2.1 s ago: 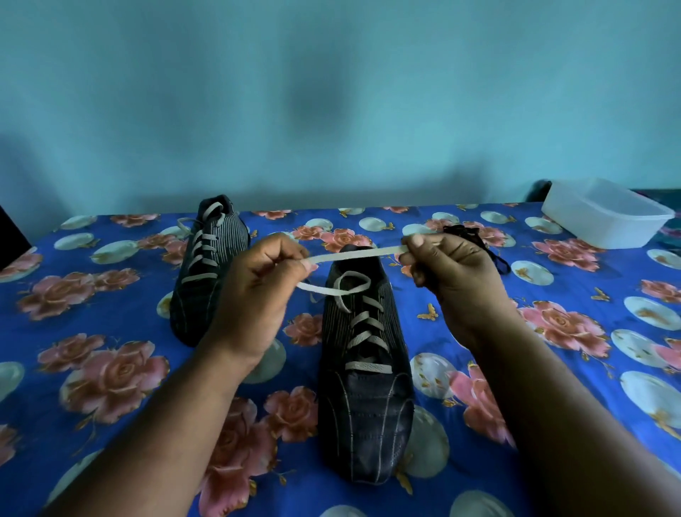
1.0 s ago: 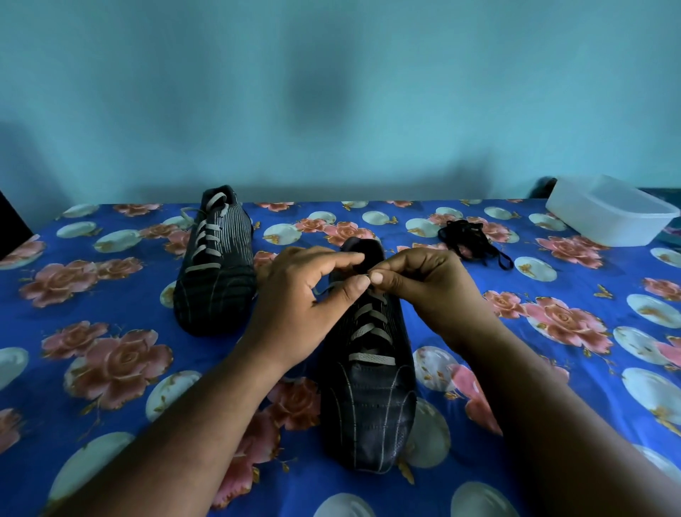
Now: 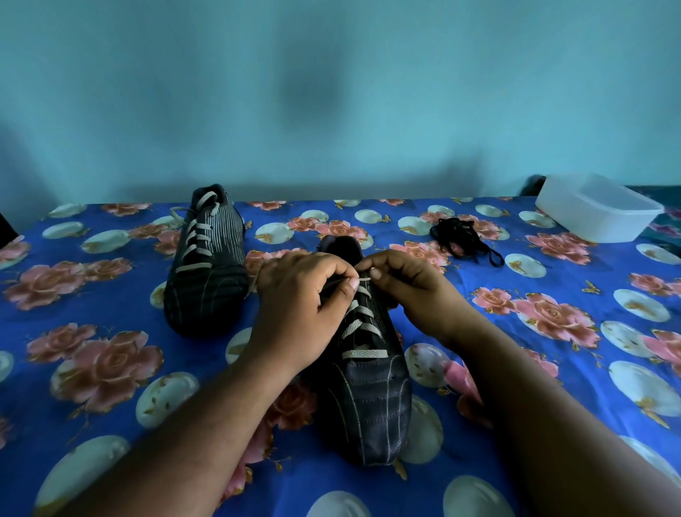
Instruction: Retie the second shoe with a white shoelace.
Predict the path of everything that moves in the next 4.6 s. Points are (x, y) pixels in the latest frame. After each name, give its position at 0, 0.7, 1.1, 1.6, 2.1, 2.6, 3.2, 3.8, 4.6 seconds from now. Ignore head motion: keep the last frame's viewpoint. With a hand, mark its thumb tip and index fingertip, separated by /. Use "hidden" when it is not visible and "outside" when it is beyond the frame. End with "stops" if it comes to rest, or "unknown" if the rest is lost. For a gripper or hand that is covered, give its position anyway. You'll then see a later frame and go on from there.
left hand: (353, 276)/(353, 278) (350, 278)/(356, 287) (348, 285)/(356, 286) (357, 277)/(361, 277) (356, 280)/(358, 274) (307, 274)/(317, 269) (319, 290)/(315, 291) (316, 294)/(316, 291) (318, 288)/(313, 296)
right hand: (374, 272)/(358, 269) (377, 274)/(366, 275) (374, 280)/(368, 273) (377, 285)/(376, 288) (434, 246)/(424, 258) (380, 287)/(380, 286) (390, 274)/(387, 283) (451, 247)/(452, 243) (412, 262)/(420, 258)

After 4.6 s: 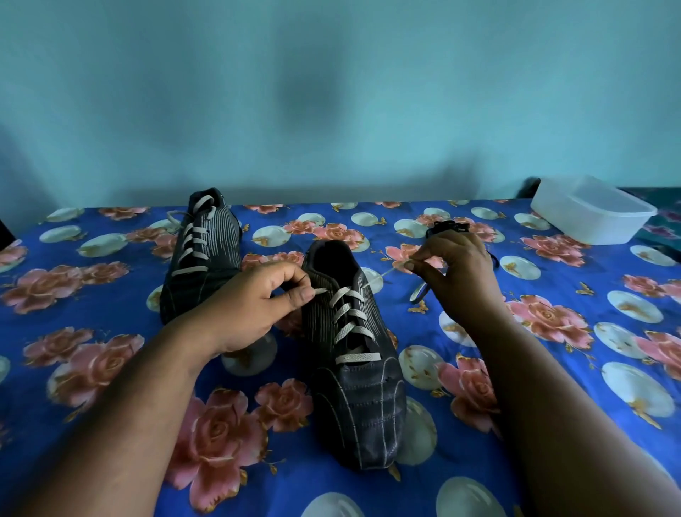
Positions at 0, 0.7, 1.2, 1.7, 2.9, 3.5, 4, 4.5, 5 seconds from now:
white shoelace: (350, 305) (351, 304) (349, 304) (353, 305) (351, 305) (349, 303) (344, 291) (347, 284) (347, 285)
left hand: (312, 291)/(308, 299) (314, 294)/(313, 298) (313, 301)/(289, 314) (296, 302)/(262, 324) (249, 305)/(261, 297) (285, 315)/(272, 314) (276, 275)/(276, 271) (336, 253)/(334, 252) (322, 257)/(322, 251)
right hand: (406, 264)/(415, 261) (380, 281)/(378, 280) (395, 270)/(393, 265) (429, 269)/(426, 280) (395, 294)/(397, 297) (390, 271)/(397, 279) (349, 253)/(350, 270) (355, 251)/(364, 271) (374, 261)/(365, 266)

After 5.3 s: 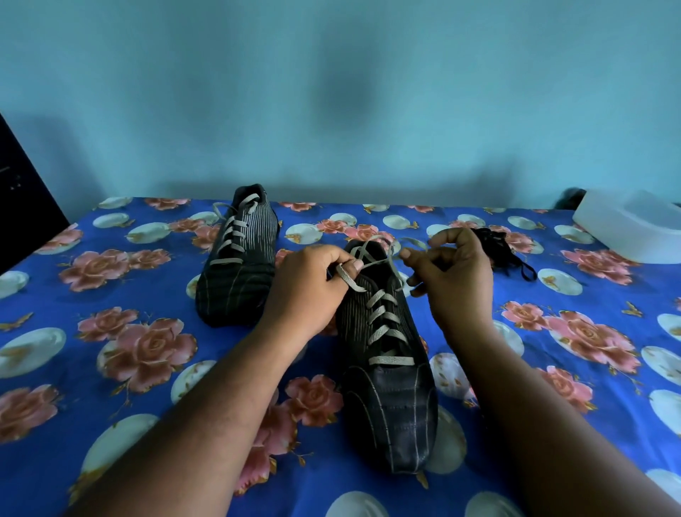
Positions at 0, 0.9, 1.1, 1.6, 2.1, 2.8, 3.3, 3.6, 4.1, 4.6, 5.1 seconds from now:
black striped shoe: (387, 356) (387, 356) (387, 356) (387, 356) (387, 356) (387, 356) (377, 354) (367, 339) (345, 298) (351, 280) (350, 276)
black striped shoe: (238, 257) (238, 257) (238, 257) (238, 257) (238, 257) (238, 257) (226, 258) (237, 273) (261, 302) (280, 281) (281, 274)
white shoelace: (380, 287) (379, 290) (378, 291) (378, 297) (378, 296) (378, 305) (381, 306) (371, 294) (352, 269) (356, 256) (356, 253)
left hand: (357, 260)/(354, 263) (339, 268)/(356, 260) (330, 271)/(357, 260) (344, 263)/(352, 243) (331, 273)/(352, 263) (297, 278)/(301, 256) (265, 302)/(225, 260) (276, 321)/(240, 273) (308, 362)/(244, 299) (316, 345)/(249, 286) (317, 331)/(255, 277)
right hand: (405, 250)/(430, 247) (401, 255)/(386, 239) (401, 254)/(392, 232) (382, 263)/(368, 275) (393, 264)/(377, 267) (373, 280)/(382, 252) (356, 385)/(406, 311) (343, 373)/(394, 314) (306, 350)/(370, 293) (327, 329)/(380, 279) (329, 318)/(374, 272)

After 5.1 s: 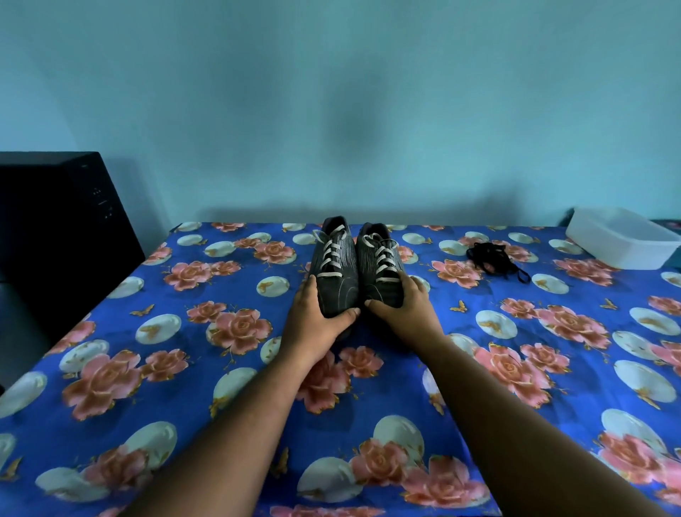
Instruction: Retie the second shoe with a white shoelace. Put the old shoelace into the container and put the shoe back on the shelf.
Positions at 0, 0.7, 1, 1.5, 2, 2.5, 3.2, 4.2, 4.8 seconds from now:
black striped shoe: (381, 273) (376, 224) (383, 240) (388, 258) (397, 258) stops
black striped shoe: (334, 270) (340, 220) (343, 237) (340, 258) stops
white shoelace: (384, 257) (377, 217) (384, 232) (391, 248) (394, 243) stops
bundle of black shoelaces: (494, 260) (494, 260) (494, 260) (494, 260) (494, 260) (494, 260) (481, 258) (628, 194) (617, 228)
left hand: (361, 308)/(313, 273) (362, 247)/(325, 231) (363, 277)/(324, 246) (361, 303)/(318, 265) (439, 275)/(412, 237) (501, 286)/(469, 257) (487, 293)/(460, 261) (561, 261)/(535, 241) (543, 276)/(522, 257)
right hand: (368, 301)/(398, 271) (364, 251)/(386, 227) (369, 273)/(397, 245) (369, 290)/(404, 264) (425, 257)/(439, 243) (505, 256)/(504, 244) (491, 268)/(478, 262) (638, 184)/(629, 186) (544, 258)/(534, 245)

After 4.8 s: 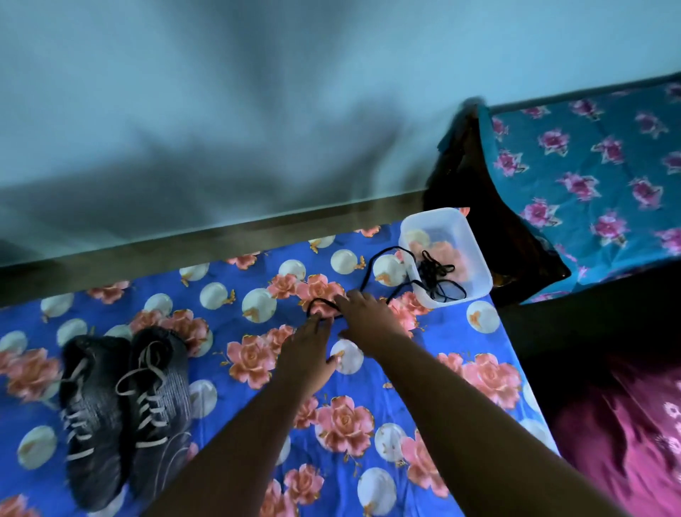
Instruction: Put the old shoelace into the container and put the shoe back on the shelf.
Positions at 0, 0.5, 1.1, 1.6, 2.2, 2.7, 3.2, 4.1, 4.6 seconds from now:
black striped shoe: (160, 414) (160, 414) (160, 414) (160, 414) (160, 414) (160, 414) (160, 414) (166, 395) (110, 418)
black striped shoe: (96, 421) (96, 421) (96, 421) (96, 421) (96, 421) (96, 421) (96, 421) (92, 409) (16, 474)
white shoelace: (148, 397) (148, 397) (148, 397) (148, 397) (148, 397) (148, 397) (148, 397) (162, 386) (96, 409)
bundle of black shoelaces: (430, 274) (423, 273) (401, 270) (419, 268) (427, 271) (442, 277) (442, 277) (442, 277) hidden
left hand: (336, 358)/(328, 318) (325, 357)/(314, 313) (333, 360)/(322, 314) (355, 367)/(342, 323) (355, 368)/(340, 323) (348, 352)/(322, 312) (190, 437)/(170, 399) (118, 479)/(83, 437) outside/(41, 507)
right hand: (342, 334)/(341, 302) (367, 292)/(360, 288) (399, 270)/(395, 269) (422, 274)/(424, 269) (448, 269)/(445, 267) (373, 314)/(380, 297) (210, 396)/(229, 368) (115, 484)/(186, 416) (91, 506)/(128, 424)

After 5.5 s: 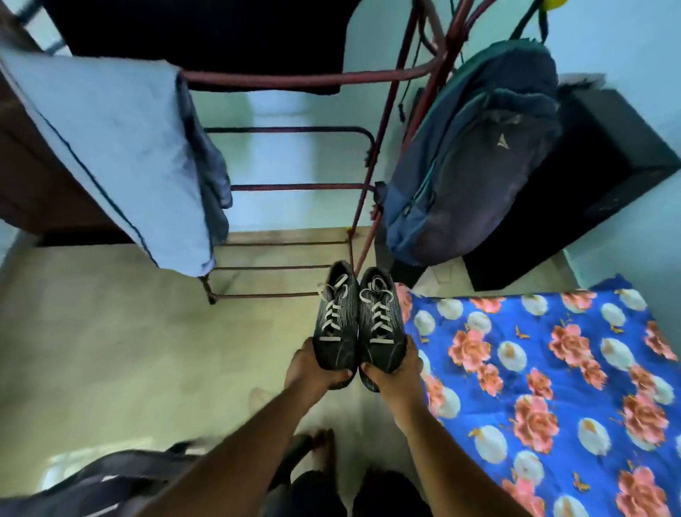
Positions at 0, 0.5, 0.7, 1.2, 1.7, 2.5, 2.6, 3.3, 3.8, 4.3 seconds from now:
black striped shoe: (381, 323) (333, 281) (328, 273) (326, 278) (328, 282) (329, 277) (329, 275) (327, 271) stops
black striped shoe: (337, 319) (295, 285) (294, 277) (301, 284) (307, 286) (309, 281) (310, 279) (308, 275) stops
white shoelace: (380, 308) (329, 267) (324, 261) (324, 269) (326, 276) (328, 272) stops
left hand: (353, 376)/(327, 345) (312, 318)/(291, 308) (312, 303)/(290, 298) (314, 304)/(296, 298) (318, 306)/(303, 300) (317, 303)/(300, 291) (317, 302)/(299, 289) (318, 296)/(299, 287) (316, 294)/(296, 284) (314, 293)/(293, 288)
right hand: (362, 370)/(392, 339) (323, 317)/(344, 294) (322, 304)/(344, 283) (318, 299)/(333, 288) (322, 303)/(337, 289) (323, 298)/(340, 284) (324, 298)/(340, 283) (322, 292)/(342, 276) (319, 293)/(339, 279) (319, 289)/(336, 282)

